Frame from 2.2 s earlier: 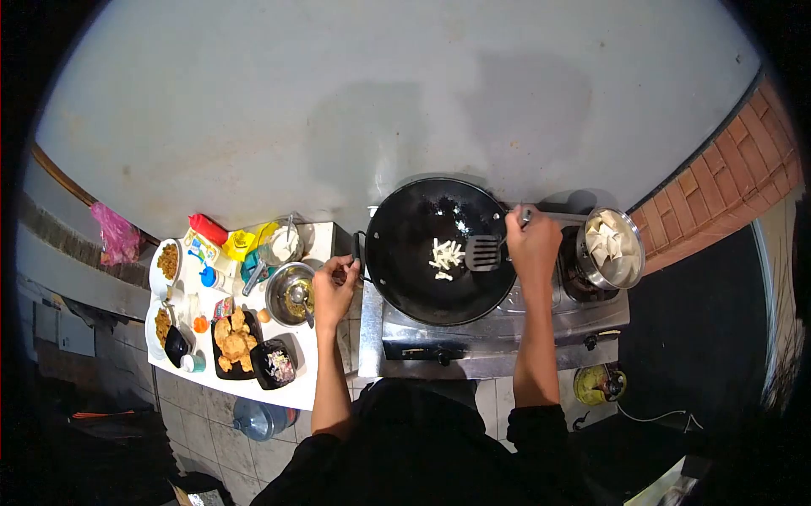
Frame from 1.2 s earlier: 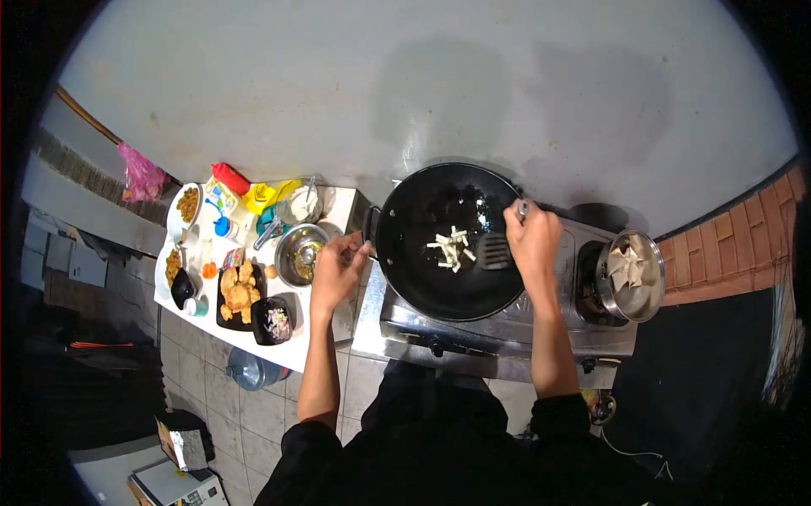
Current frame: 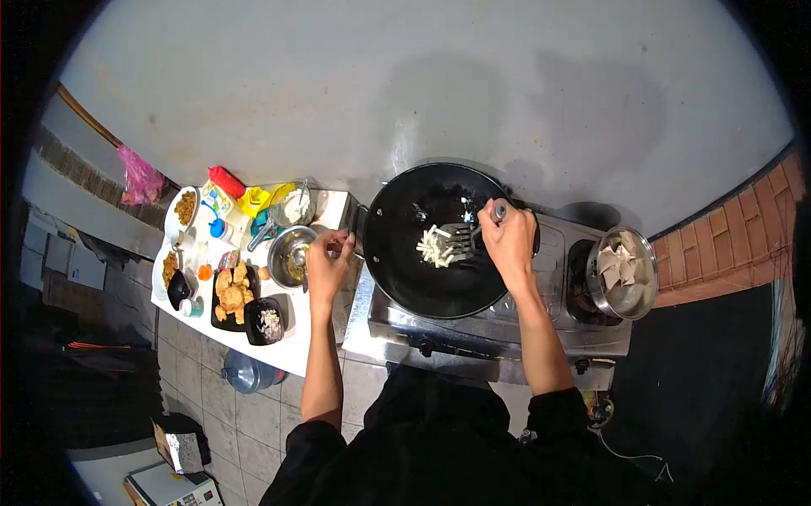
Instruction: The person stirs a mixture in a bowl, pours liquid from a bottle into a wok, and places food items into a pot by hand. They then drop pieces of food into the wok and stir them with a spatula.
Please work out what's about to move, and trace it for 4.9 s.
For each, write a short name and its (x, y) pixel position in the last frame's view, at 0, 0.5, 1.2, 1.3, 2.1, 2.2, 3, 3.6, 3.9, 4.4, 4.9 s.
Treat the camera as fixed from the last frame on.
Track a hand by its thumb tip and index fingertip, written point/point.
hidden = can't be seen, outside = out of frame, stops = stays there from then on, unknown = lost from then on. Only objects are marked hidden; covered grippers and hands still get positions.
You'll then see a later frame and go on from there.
metal slotted spatula: (463, 239) (475, 241) (473, 242) (474, 244) (453, 245) (464, 239) (459, 253) (490, 251) (499, 247) (497, 252) (480, 260)
right hand: (488, 204)/(495, 219) (491, 202)/(497, 215) (494, 200)/(500, 214) (489, 201)/(496, 214) (489, 201)/(494, 216) (504, 202)/(506, 217) (517, 243)/(507, 250) (528, 249)/(524, 246) (521, 246)/(521, 243) (510, 239)/(519, 239) (494, 229)/(505, 240)

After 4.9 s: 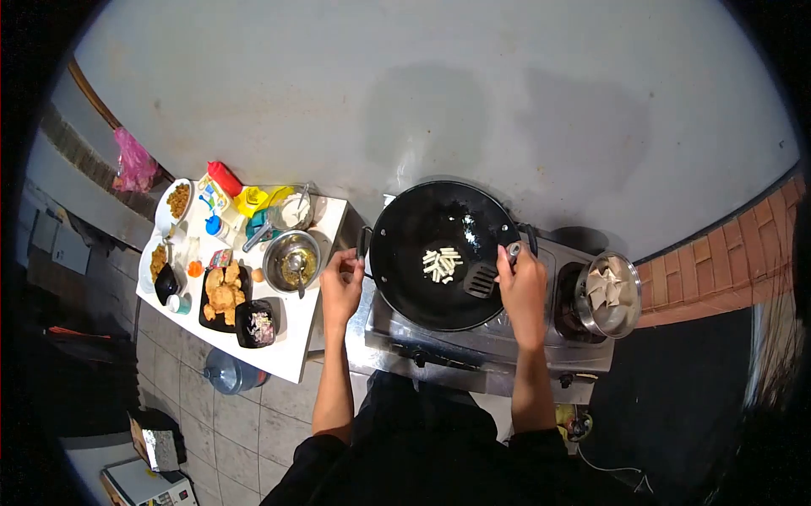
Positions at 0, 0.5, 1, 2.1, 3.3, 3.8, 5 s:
metal slotted spatula: (484, 278) (462, 266) (462, 268) (471, 270) (461, 270) (469, 272) (465, 265)
right hand: (500, 250)/(508, 261) (496, 248)/(496, 257) (494, 248)/(496, 256) (506, 244)/(503, 255) (489, 243)/(493, 253) (496, 245)/(498, 256) (501, 243)/(502, 252)

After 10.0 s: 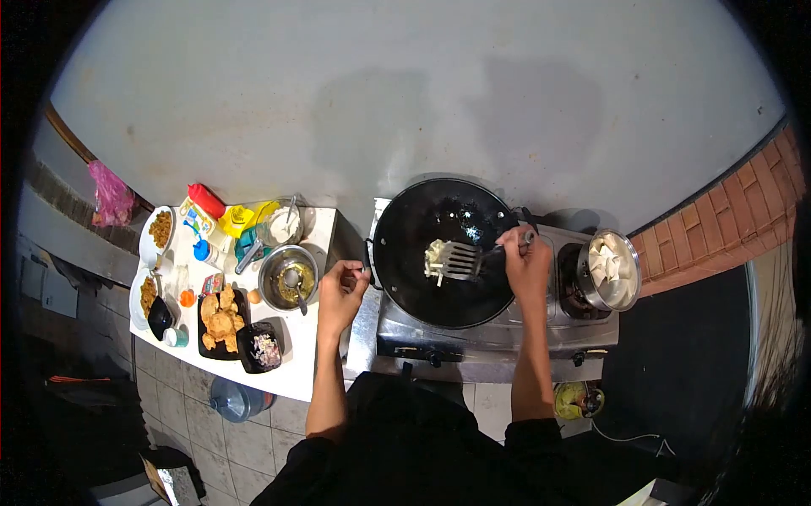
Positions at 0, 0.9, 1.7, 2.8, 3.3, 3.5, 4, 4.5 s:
metal slotted spatula: (466, 261) (473, 259) (484, 268) (485, 251) (477, 259) (490, 261) (468, 258) (481, 263)
right hand: (509, 233)/(510, 241) (503, 244)/(503, 249) (512, 263)/(510, 263) (505, 236)/(507, 244) (500, 239)/(502, 247) (514, 239)/(516, 247) (502, 239)/(504, 249) (513, 243)/(513, 251)

